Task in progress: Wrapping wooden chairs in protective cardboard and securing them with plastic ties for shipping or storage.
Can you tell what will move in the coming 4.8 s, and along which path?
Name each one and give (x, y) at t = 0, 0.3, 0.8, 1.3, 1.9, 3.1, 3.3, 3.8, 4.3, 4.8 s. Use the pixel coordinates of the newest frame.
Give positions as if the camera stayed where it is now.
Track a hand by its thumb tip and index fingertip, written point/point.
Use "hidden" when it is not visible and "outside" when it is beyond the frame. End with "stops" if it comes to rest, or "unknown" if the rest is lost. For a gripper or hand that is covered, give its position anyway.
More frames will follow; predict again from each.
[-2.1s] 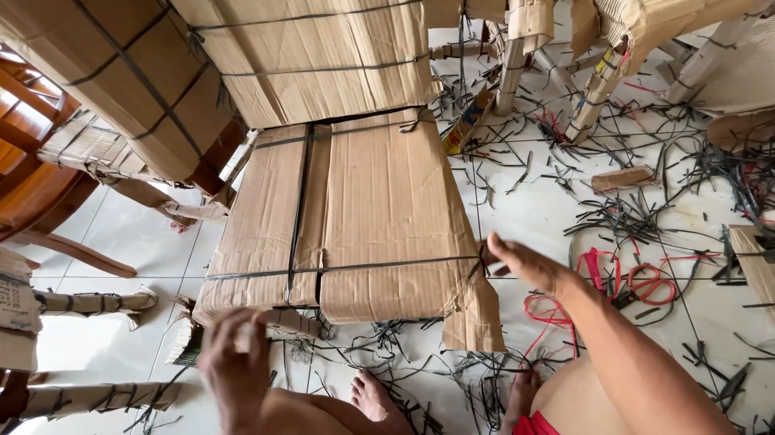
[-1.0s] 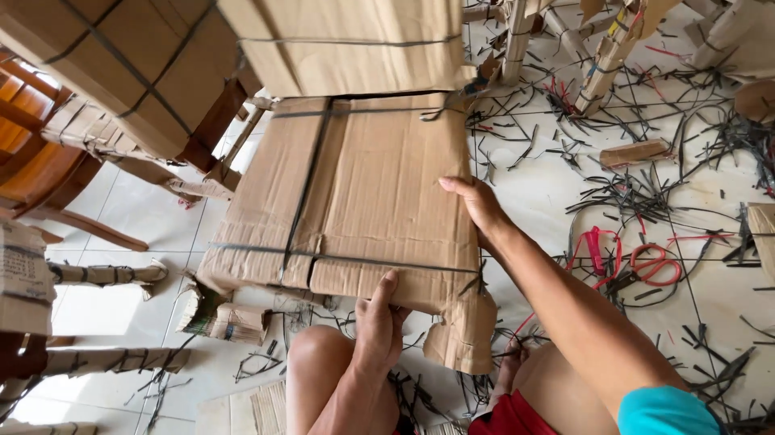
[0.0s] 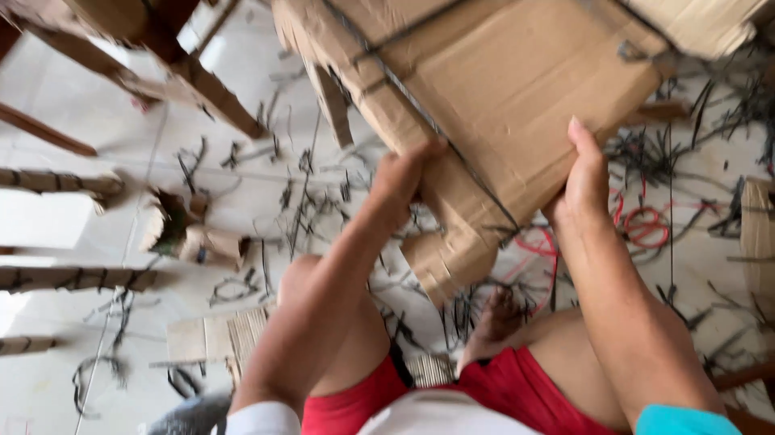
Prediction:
cardboard-wrapped wooden chair: (509, 79) (498, 96) (477, 114) (476, 83) (474, 67) (469, 55) (451, 58) (458, 70) (433, 70) (431, 75)
long black plastic tie: hidden hidden hidden hidden hidden hidden hidden hidden (488, 271) (496, 286)
left hand: (445, 142)/(430, 153) (406, 122)/(399, 137) (377, 130)/(369, 144) (361, 158)/(325, 137) (387, 247)/(376, 227) (363, 123)/(354, 127) (361, 123)/(355, 128) (362, 122)/(359, 130) (348, 121)/(335, 138) (347, 125)/(339, 141)
right hand: (573, 116)/(570, 115) (541, 120)/(537, 123) (510, 142)/(515, 142) (508, 146)/(505, 153) (509, 145)/(512, 155) (516, 156)/(497, 161) (489, 199)/(484, 194) (455, 279)/(453, 276) (487, 286)/(485, 276) (498, 298)/(497, 299)

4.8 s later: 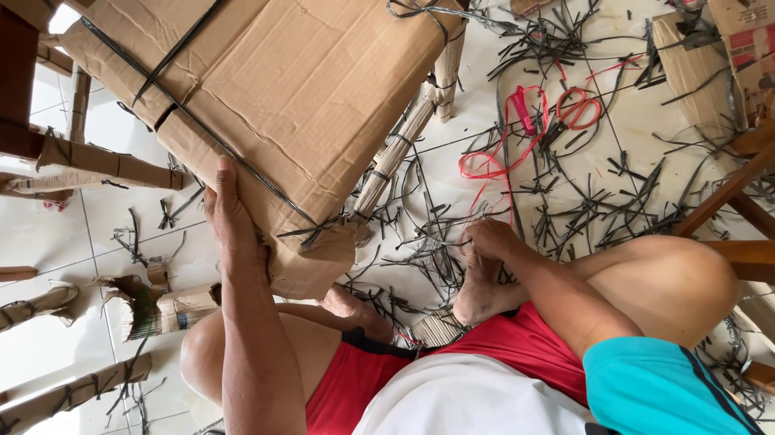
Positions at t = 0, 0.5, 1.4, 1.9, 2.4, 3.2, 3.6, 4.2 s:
long black plastic tie: (466, 230) (493, 133) (316, 178) (236, 182) (260, 188) (281, 143) (250, 189) (271, 159)
left hand: (219, 166)/(228, 181) (211, 161)/(217, 176) (218, 185)/(266, 224) (31, 248)/(63, 260) (397, 255)/(360, 177) (70, 238)/(10, 252) (379, 204)/(388, 198) (281, 154)/(286, 162)
right hand: (472, 240)/(472, 241) (503, 134)/(495, 146) (405, 172)/(403, 191) (494, 93)/(488, 122) (388, 220)/(390, 234) (508, 82)/(504, 99) (396, 184)/(407, 194) (449, 75)/(441, 82)

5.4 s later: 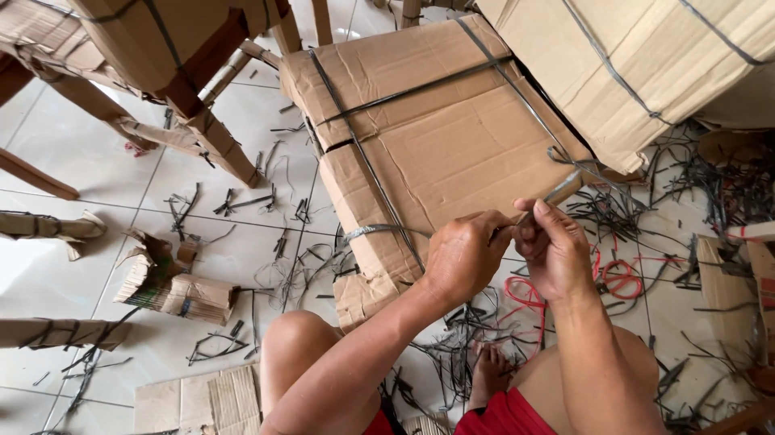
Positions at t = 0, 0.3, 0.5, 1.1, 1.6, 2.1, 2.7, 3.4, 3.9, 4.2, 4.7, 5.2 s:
cardboard-wrapped wooden chair: (442, 133) (442, 133) (442, 133) (441, 134) (459, 143) (488, 135) (499, 132) (483, 129) (484, 137) (485, 141) (477, 156) (485, 160)
long black plastic tie: (406, 230) (386, 228) (362, 216) (329, 212) (343, 207) (387, 176) (398, 172) (528, 112) (421, 142) (389, 163) (498, 145) (510, 139)
left hand: (512, 232)/(508, 228) (482, 204)/(479, 198) (447, 185)/(445, 183) (336, 204)/(353, 203) (364, 213)/(377, 220) (382, 220)/(386, 223) (525, 139)/(513, 150) (545, 115)/(533, 128) (555, 116)/(546, 124) (579, 147)/(558, 103) (523, 150)/(511, 152) (561, 149)/(547, 120)
right hand: (542, 203)/(522, 201) (539, 208)/(515, 207) (536, 213)/(518, 211) (433, 290)/(411, 265) (499, 289)/(457, 279) (576, 269)/(537, 241) (543, 267)/(498, 249) (506, 281)/(465, 268) (483, 288)/(454, 285) (476, 292)/(449, 288) (452, 297)/(428, 293) (440, 298)/(413, 290)

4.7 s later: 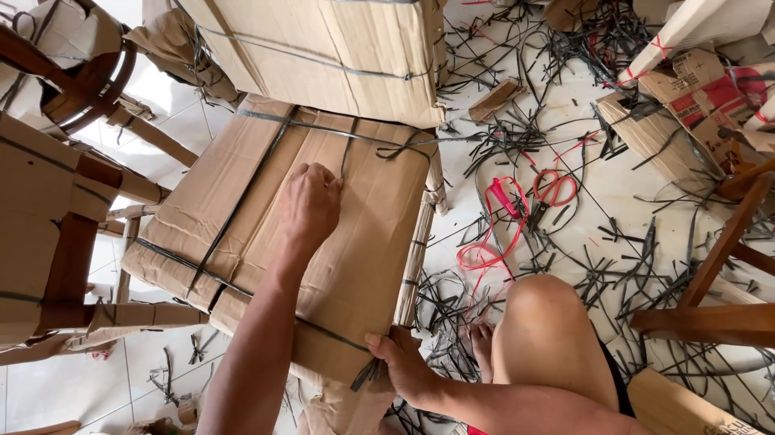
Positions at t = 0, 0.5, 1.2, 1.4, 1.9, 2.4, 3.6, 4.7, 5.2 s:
cardboard-wrapped wooden chair: (303, 217) (306, 219) (285, 227) (286, 236) (279, 244) (273, 243) (280, 234) (215, 286) (215, 286)
long black plastic tie: (343, 169) (346, 159) (290, 237) (290, 237) (290, 237) (290, 237) (290, 237) (290, 237) (340, 220)
left hand: (335, 182)/(329, 190) (356, 162)/(332, 146) (373, 423)/(358, 410) (361, 419)/(332, 411) (310, 396)/(324, 401) (297, 397)/(304, 401) (275, 344)/(288, 343) (75, 398)/(67, 396) (330, 359)/(333, 345)
right hand: (372, 339)/(359, 345) (353, 357)/(339, 358) (367, 292)/(359, 301) (363, 296)/(354, 299) (352, 322)/(379, 342) (347, 325)/(370, 342) (427, 179)/(439, 142) (343, 220)/(319, 194) (366, 214)/(366, 221)

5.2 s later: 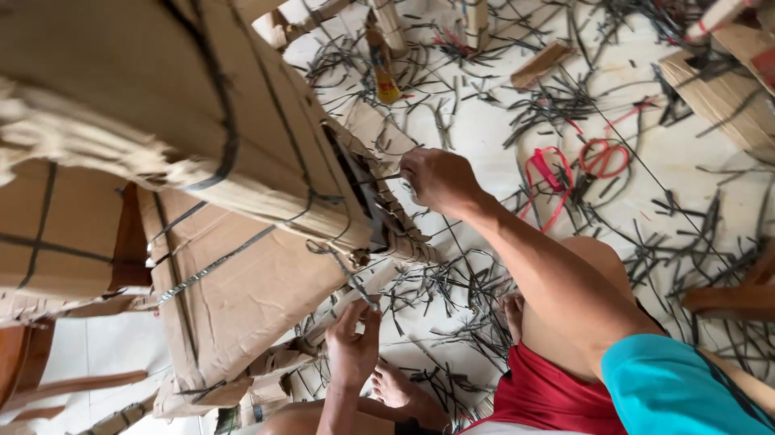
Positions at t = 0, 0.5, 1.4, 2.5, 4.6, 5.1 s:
long black plastic tie: (381, 179) (417, 277) (419, 210) (390, 160) (286, 224) (357, 341)
left hand: (374, 314)/(376, 301) (419, 289)/(424, 273) (408, 283)/(414, 287) (384, 276)/(387, 278) (359, 347)/(371, 350) (259, 417)/(266, 404)
right hand: (410, 171)/(409, 178) (448, 285)/(451, 290) (440, 178)/(434, 180) (419, 161)/(411, 167) (396, 314)/(372, 309) (383, 334)/(394, 333)

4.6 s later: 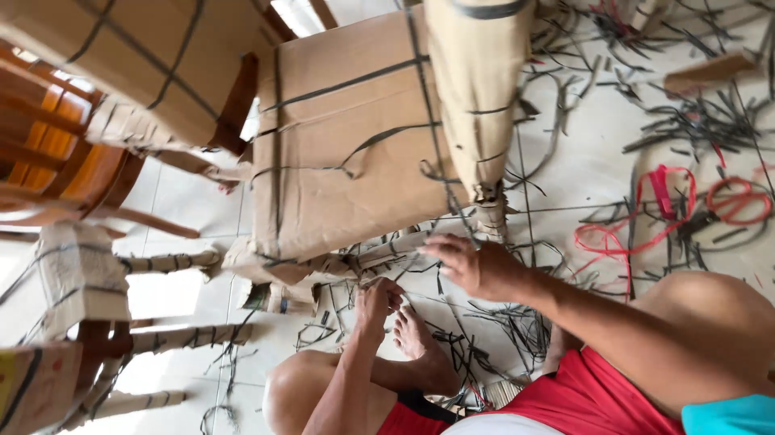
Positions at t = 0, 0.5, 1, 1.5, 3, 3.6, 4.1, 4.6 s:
cardboard-wrapped wooden chair: (363, 139) (363, 139) (375, 149) (429, 134) (413, 160) stops
long black plastic tie: (369, 143) (392, 280) (415, 263) (413, 165) (330, 205) (284, 257) (290, 254) (317, 243)
left hand: (392, 282)/(401, 289) (282, 300)/(289, 293) (286, 290)/(308, 283) (390, 305)/(390, 310) (213, 266)/(242, 258) (236, 255)/(263, 251) (335, 278)/(319, 268) (333, 271)/(319, 265)
right hand: (451, 265)/(428, 251) (427, 278)/(435, 283) (449, 268)/(456, 277) (438, 276)/(446, 282) (370, 190)/(373, 187) (286, 261)/(275, 254) (267, 240)/(275, 261) (292, 231)/(301, 252)

